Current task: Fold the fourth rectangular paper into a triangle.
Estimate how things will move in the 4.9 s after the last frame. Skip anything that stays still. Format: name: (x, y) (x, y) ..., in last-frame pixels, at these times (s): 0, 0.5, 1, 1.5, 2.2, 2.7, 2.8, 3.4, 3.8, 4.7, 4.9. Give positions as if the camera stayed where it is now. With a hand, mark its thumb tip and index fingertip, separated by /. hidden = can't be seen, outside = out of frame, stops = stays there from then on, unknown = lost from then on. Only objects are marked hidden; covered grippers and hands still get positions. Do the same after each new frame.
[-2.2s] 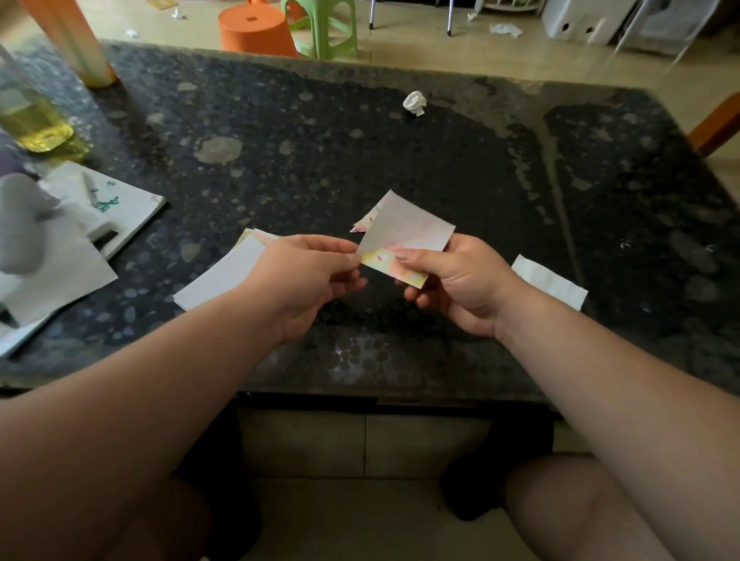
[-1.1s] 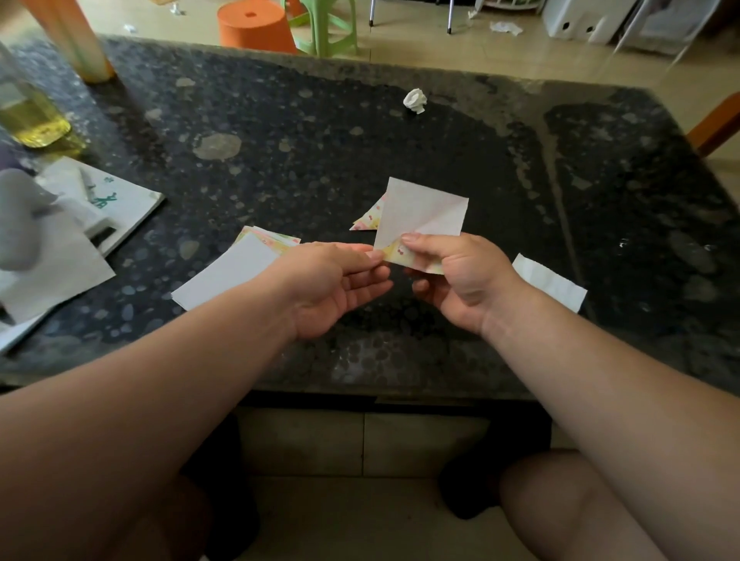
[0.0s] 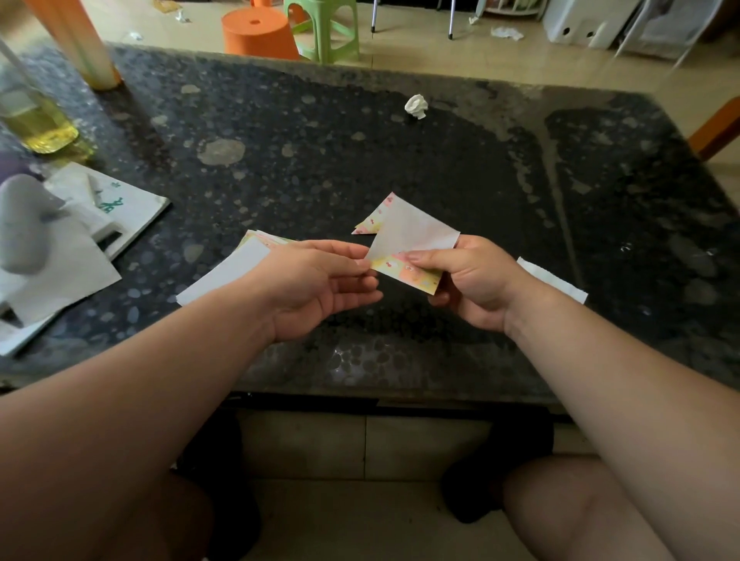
floral patterned origami paper with white back: (409, 243) (419, 250) (415, 253) (423, 249) (424, 234) (402, 296) (401, 305) (396, 312) (396, 313) (407, 313) (408, 314)
left hand: (368, 269)/(374, 259) (378, 275)/(385, 266) (383, 266)/(390, 261) (393, 259)/(397, 257) (387, 261)/(396, 251) (371, 277)/(380, 282) (371, 285)/(381, 288) (366, 289)/(376, 290) (359, 300)/(370, 300) (396, 361)/(409, 300) (394, 362)/(408, 301)
right hand: (403, 257)/(398, 252) (403, 257)/(399, 245) (395, 255)/(389, 243) (401, 256)/(396, 250) (407, 245)/(405, 248) (406, 282)/(408, 246) (398, 294)/(395, 287) (401, 294)/(388, 295) (418, 300)/(394, 299) (427, 307)/(404, 290) (440, 309)/(412, 300)

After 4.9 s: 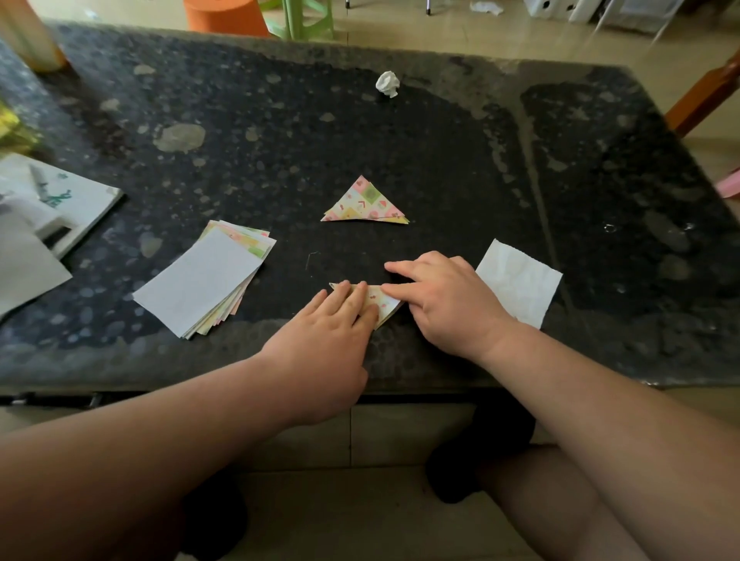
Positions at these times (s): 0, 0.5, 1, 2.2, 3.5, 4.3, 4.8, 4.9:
floral patterned origami paper with white back: (379, 302) (375, 302) (375, 300) (379, 304) (379, 268) (388, 299) (370, 302) (365, 298)
left hand: (364, 353)/(379, 289) (369, 357)/(393, 297) (361, 364)/(396, 297) (373, 320)/(390, 304) (369, 254)/(358, 263) (385, 279)/(381, 289) (382, 279)/(374, 284) (377, 273)/(370, 279)
right hand: (413, 296)/(385, 288) (413, 294)/(383, 288) (412, 298)/(379, 281) (383, 294)/(388, 276) (382, 294)/(394, 291) (403, 260)/(402, 259) (412, 277)/(415, 275) (411, 279)/(416, 276)

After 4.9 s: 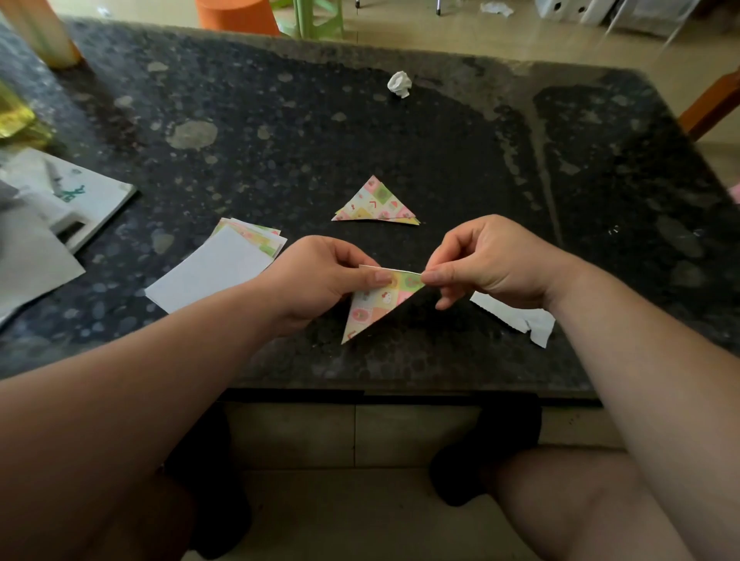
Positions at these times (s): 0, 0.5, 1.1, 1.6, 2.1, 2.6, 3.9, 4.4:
floral patterned origami paper with white back: (377, 298) (373, 283) (370, 271) (366, 271) (361, 278) (371, 268) (397, 283) (390, 289)
left hand: (390, 274)/(382, 280) (386, 257)/(378, 265) (379, 250)/(366, 256) (372, 247)/(361, 247) (365, 246)/(362, 251) (373, 253)/(374, 267) (389, 269)/(394, 289) (384, 270)/(389, 297)
right hand: (425, 280)/(428, 277) (417, 279)/(421, 279) (413, 270)/(412, 255) (412, 264)/(402, 253) (412, 281)/(408, 285) (414, 280)/(415, 288) (384, 259)/(387, 256) (385, 263)/(389, 268)

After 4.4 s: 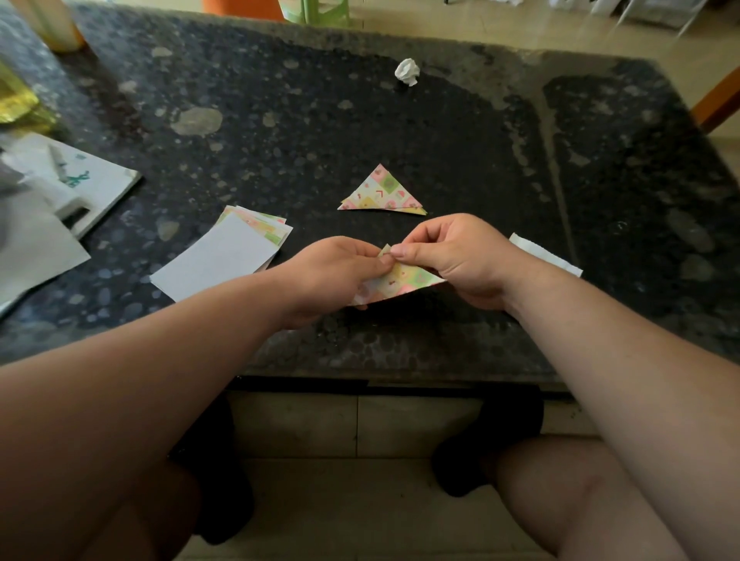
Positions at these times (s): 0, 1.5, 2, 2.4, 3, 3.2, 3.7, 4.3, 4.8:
floral patterned origami paper with white back: (397, 279) (387, 305) (381, 308) (378, 309) (385, 308) (390, 307) (385, 300) (388, 305) (391, 307)
left hand: (391, 259)/(395, 287) (386, 362)/(377, 297) (404, 392)/(363, 303) (367, 407)/(354, 332) (398, 382)/(370, 310) (398, 369)/(380, 297) (399, 415)/(377, 294) (392, 424)/(375, 298) (394, 421)/(378, 296)
right hand: (392, 252)/(396, 257) (377, 283)/(383, 286) (377, 284)/(382, 284) (379, 285)/(385, 287) (376, 285)/(380, 285) (376, 285)/(382, 287) (378, 323)/(421, 301) (401, 321)/(451, 316) (421, 320)/(460, 314)

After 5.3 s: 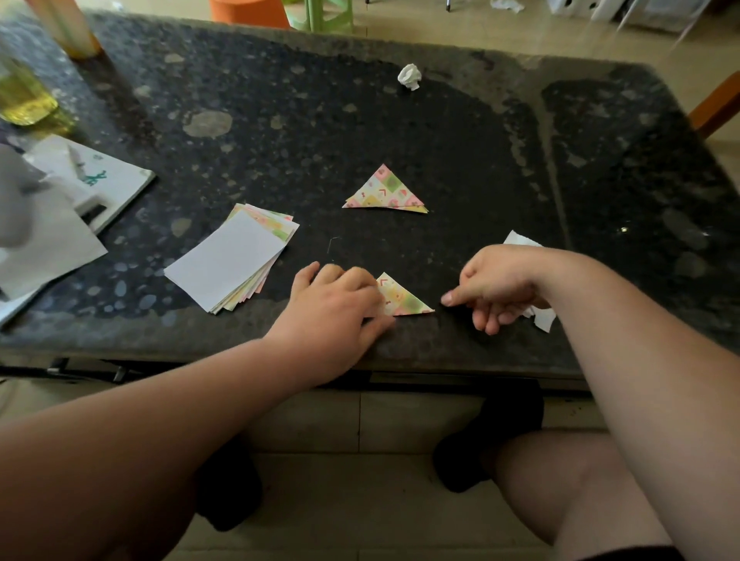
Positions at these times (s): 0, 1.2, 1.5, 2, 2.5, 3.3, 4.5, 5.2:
floral patterned origami paper with white back: (398, 298) (404, 263) (385, 287) (386, 290) (376, 287) (392, 288) (409, 279) (371, 224)
left hand: (399, 311)/(389, 298) (398, 271)/(405, 268) (413, 372)/(405, 290) (385, 272)/(371, 249) (371, 269)/(362, 278) (398, 267)/(395, 273) (335, 269)/(338, 277) (373, 240)/(366, 241)
right hand: (442, 299)/(465, 304) (433, 261)/(423, 259) (433, 282)/(428, 277) (432, 279)/(425, 265) (469, 263)/(454, 240) (411, 265)/(410, 273) (427, 255)/(433, 268) (394, 252)/(405, 266)

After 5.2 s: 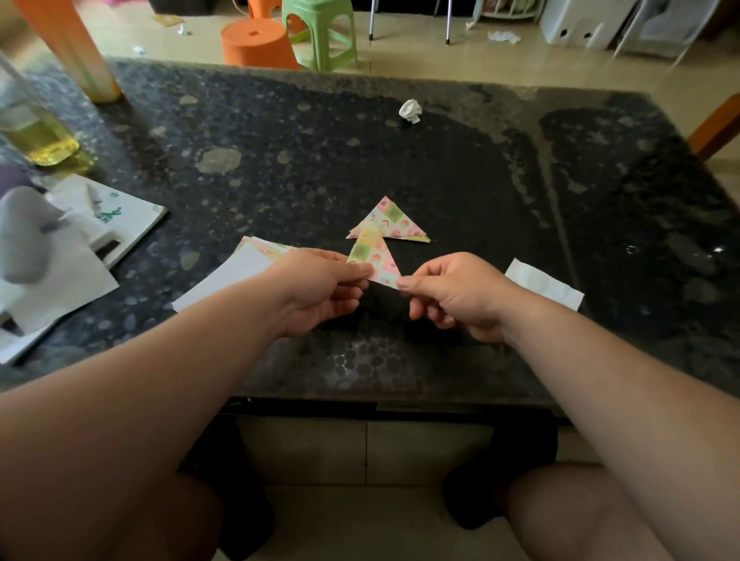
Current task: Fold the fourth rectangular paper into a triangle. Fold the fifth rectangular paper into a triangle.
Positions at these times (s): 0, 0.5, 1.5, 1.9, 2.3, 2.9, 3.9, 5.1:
floral patterned origami paper with white back: (373, 257) (375, 248) (385, 208) stops
left hand: (375, 272)/(368, 274) (382, 271)/(384, 277) (364, 204)/(362, 211) (356, 217)/(353, 209) (355, 206)/(351, 203) (252, 277)/(240, 257) (231, 289)/(218, 257) (245, 287)/(223, 254)
right hand: (396, 284)/(407, 298) (387, 275)/(396, 301) (419, 216)/(415, 223) (419, 212)/(418, 226) (414, 208)/(423, 212) (339, 252)/(341, 259) (272, 286)/(281, 270) (259, 277)/(269, 270)

